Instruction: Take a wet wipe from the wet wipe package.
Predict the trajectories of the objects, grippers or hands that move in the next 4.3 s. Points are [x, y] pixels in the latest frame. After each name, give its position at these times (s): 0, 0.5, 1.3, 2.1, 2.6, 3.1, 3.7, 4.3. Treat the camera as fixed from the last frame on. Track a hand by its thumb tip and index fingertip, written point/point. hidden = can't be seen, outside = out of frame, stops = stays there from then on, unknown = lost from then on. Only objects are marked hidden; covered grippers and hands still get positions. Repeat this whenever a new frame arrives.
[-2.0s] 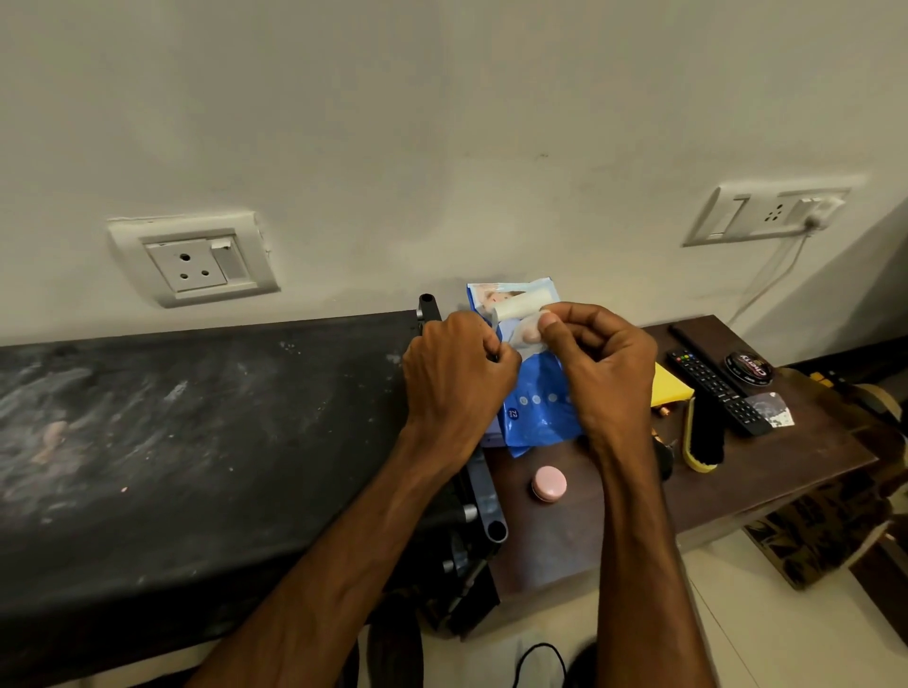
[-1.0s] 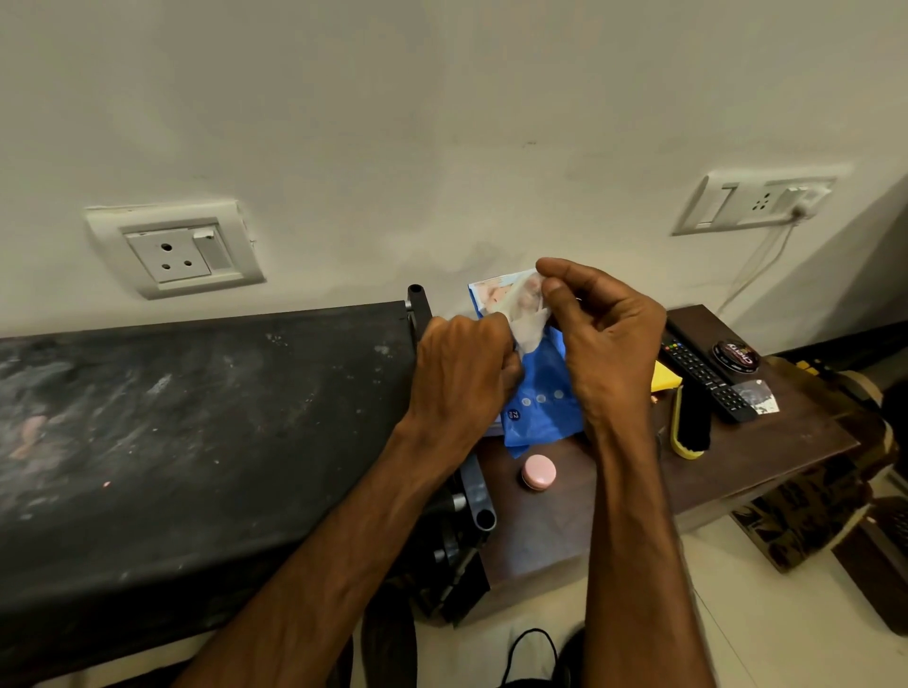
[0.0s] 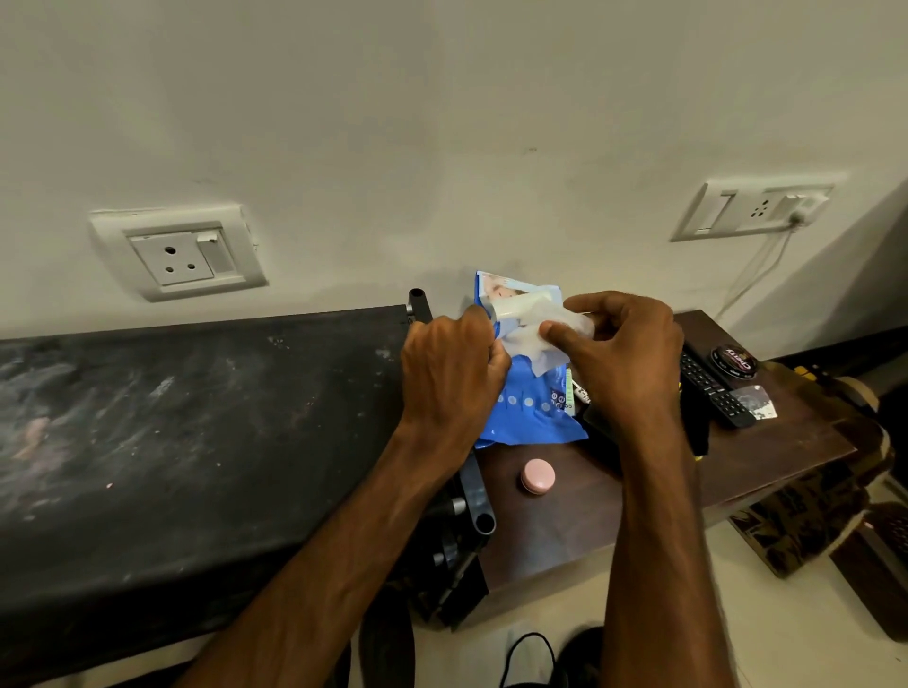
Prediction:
blue wet wipe package: [525, 372] [524, 375] [531, 377] [531, 386] [536, 394] [534, 397] [531, 397] [522, 406]
white wet wipe: [542, 333] [533, 335] [541, 314] [574, 307] [548, 329] [563, 339] [613, 302] [625, 328]
left hand: [504, 332]/[485, 335] [494, 345]/[478, 354] [495, 353]/[487, 361] [481, 360]/[482, 359] [490, 356]/[491, 350] [512, 348]/[519, 315] [506, 353]/[505, 357] [496, 352]/[499, 358]
right hand: [547, 321]/[574, 298] [535, 312]/[537, 304] [551, 286]/[562, 269] [667, 264]/[658, 261] [543, 325]/[550, 321] [583, 316]/[577, 322] [676, 271]/[678, 266] [646, 293]/[630, 309]

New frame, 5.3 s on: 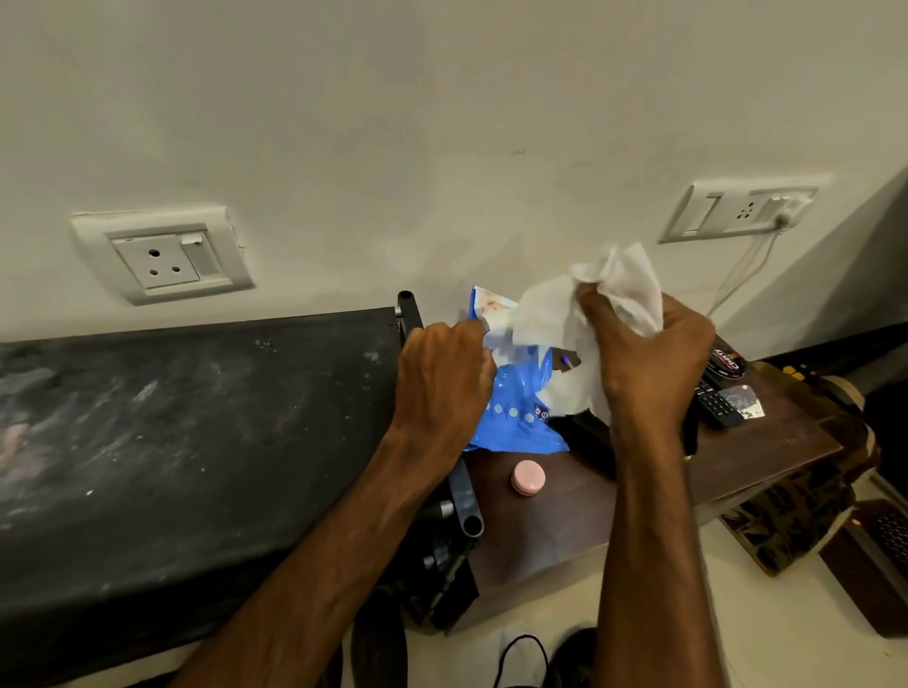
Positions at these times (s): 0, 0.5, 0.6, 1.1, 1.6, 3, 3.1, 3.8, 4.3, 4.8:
blue wet wipe package: [511, 380] [496, 373] [494, 362] [515, 353] [529, 348] [501, 389] [505, 382] [477, 465] stops
white wet wipe: [589, 315] [531, 381] [534, 397] [540, 447] [546, 458] [546, 402] [548, 398] [537, 374] [471, 547] outside
left hand: [484, 348]/[476, 339] [486, 328]/[468, 329] [486, 333]/[469, 326] [503, 337]/[492, 340] [515, 344]/[510, 339] [464, 334]/[484, 327] [465, 335]/[485, 325] [524, 326]/[510, 322] [412, 527]/[405, 497] outside
right hand: [587, 283]/[595, 303] [509, 354]/[515, 363] [505, 377]/[510, 374] [495, 401]/[500, 358] [498, 415]/[505, 364] [540, 371]/[557, 378] [544, 364]/[562, 373] [541, 306]/[529, 316] [520, 451]/[503, 442] outside/[382, 675]

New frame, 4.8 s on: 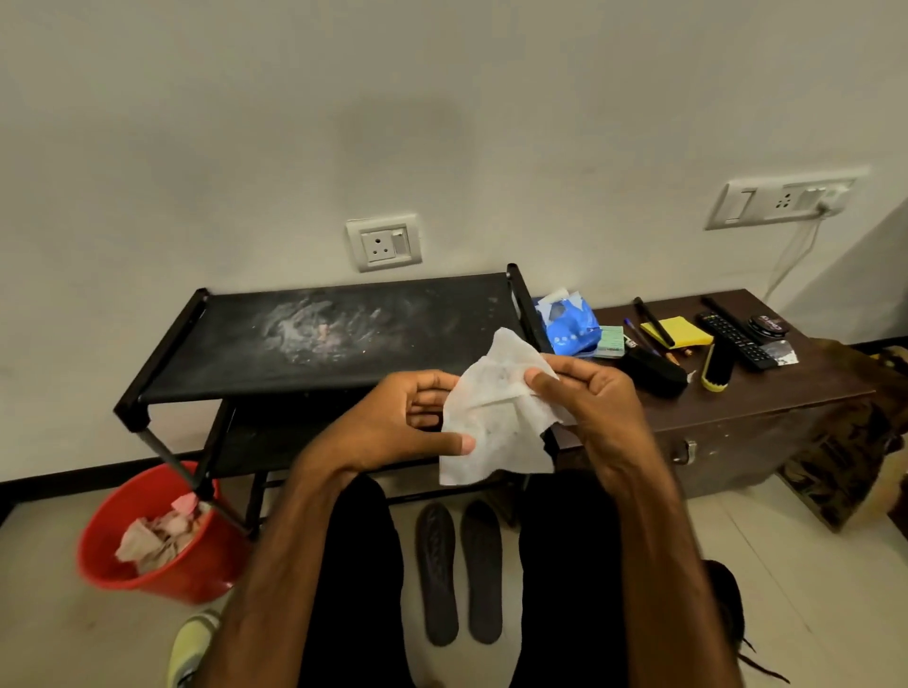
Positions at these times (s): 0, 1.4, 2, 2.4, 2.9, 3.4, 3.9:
white wet wipe: [498, 409] [459, 428] [478, 408] [470, 414] [482, 424] [469, 399] [476, 395]
left hand: [474, 443]/[476, 395] [429, 383]/[441, 368] [436, 382]/[447, 380] [432, 376]/[434, 381] [450, 400]/[440, 367] [450, 390]/[448, 383] [451, 390]/[455, 386]
right hand: [530, 374]/[528, 360] [494, 408]/[495, 375] [510, 369]/[501, 381] [492, 399]/[494, 390] [506, 402]/[506, 382] [509, 370]/[519, 350] [494, 397]/[497, 382]

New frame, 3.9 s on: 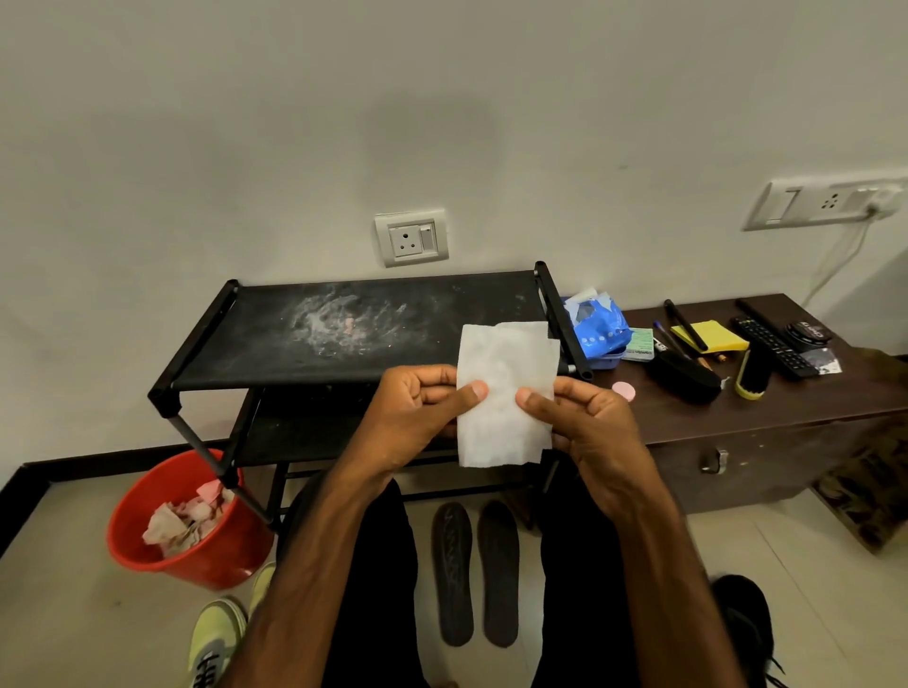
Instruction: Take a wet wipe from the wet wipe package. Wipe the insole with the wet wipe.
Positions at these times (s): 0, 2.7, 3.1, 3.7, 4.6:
white wet wipe: [505, 393] [503, 521] [499, 520] [513, 490] [458, 316]
dark insole: [498, 573] hidden hidden [496, 544] [380, 253]
right hand: [524, 396]/[527, 380] [512, 519]/[516, 526] [507, 515]/[510, 521] [518, 485]/[527, 486] [450, 300]/[438, 299]

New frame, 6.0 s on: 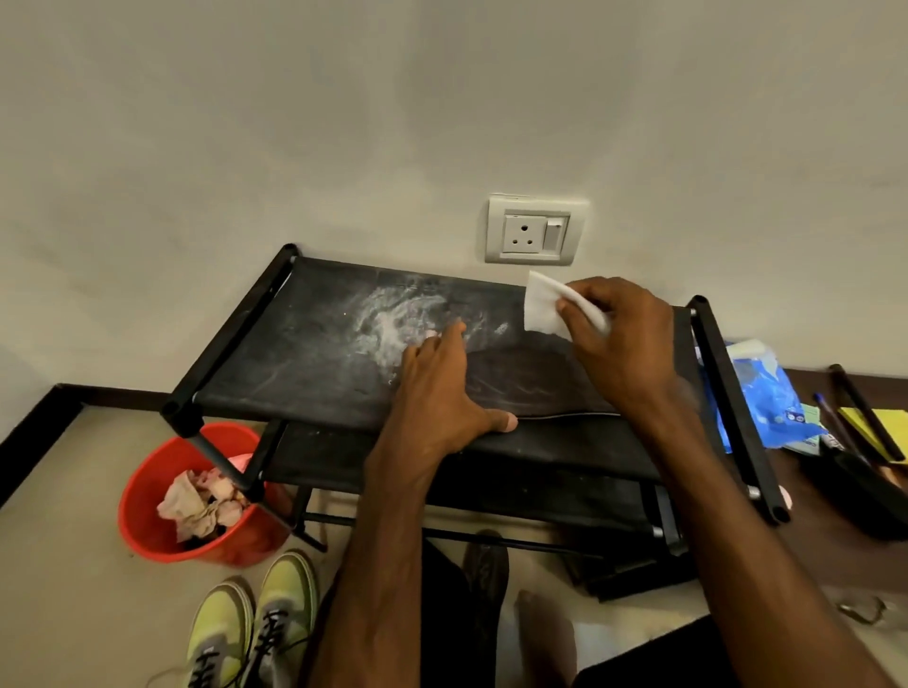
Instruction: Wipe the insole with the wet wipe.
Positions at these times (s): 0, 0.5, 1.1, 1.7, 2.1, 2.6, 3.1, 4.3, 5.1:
white wet wipe: [556, 305] [512, 352] [563, 330] [544, 337] [537, 336] [535, 349] [544, 333] [492, 376] [502, 371]
dark insole: [567, 383] [606, 390] [594, 391] [594, 391] [594, 391] [594, 391] [594, 391] [604, 393] [606, 388]
left hand: [517, 418]/[458, 318] [519, 412]/[477, 321] [538, 358]/[510, 306] [522, 327]/[497, 313] [520, 334]/[519, 310] [526, 335]/[523, 305] [520, 327]/[517, 325] [514, 412]/[455, 301] [516, 414]/[464, 312]
right hand: [566, 300]/[560, 293] [527, 373]/[505, 350] [574, 321]/[581, 314] [563, 327]/[572, 306] [557, 338]/[555, 322] [547, 364]/[542, 328] [556, 320]/[551, 313] [507, 380]/[474, 370] [521, 369]/[479, 359]

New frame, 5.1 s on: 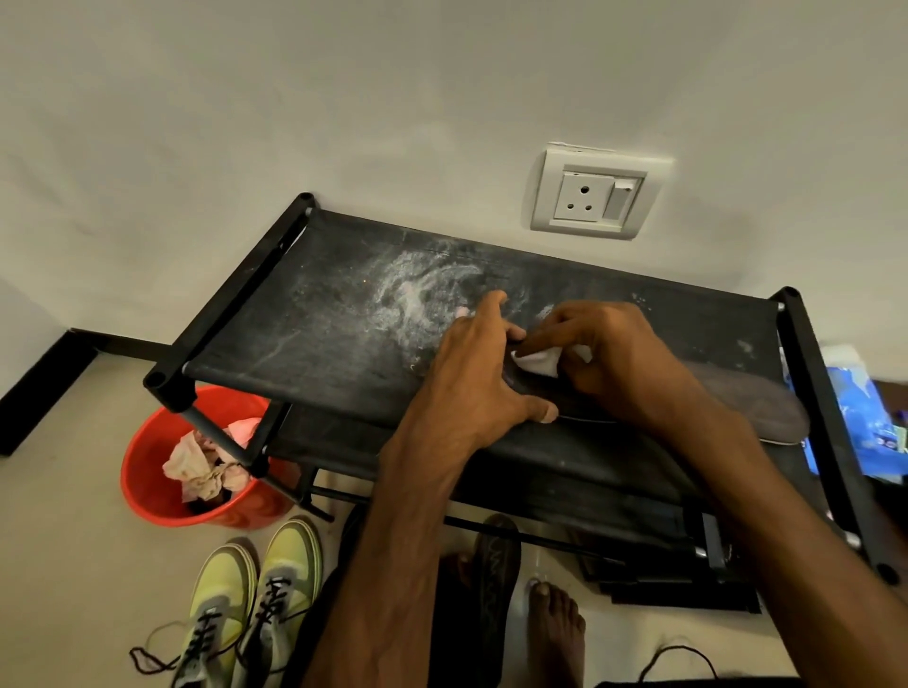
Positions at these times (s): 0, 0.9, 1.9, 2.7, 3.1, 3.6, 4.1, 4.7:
white wet wipe: [543, 362] [543, 361] [543, 374] [522, 353] [580, 352] [541, 367] [544, 345] [562, 374]
left hand: [558, 417]/[504, 289] [558, 417]/[505, 294] [557, 418]/[508, 298] [556, 420]/[510, 307] [556, 417]/[510, 309] [555, 417]/[509, 301] [554, 415]/[518, 316] [556, 414]/[528, 322]
right hand: [565, 362]/[517, 346] [537, 362]/[508, 358] [533, 381]/[508, 370] [514, 357]/[495, 330] [573, 364]/[548, 347] [551, 373]/[514, 367] [529, 356]/[517, 334] [556, 377]/[539, 361]

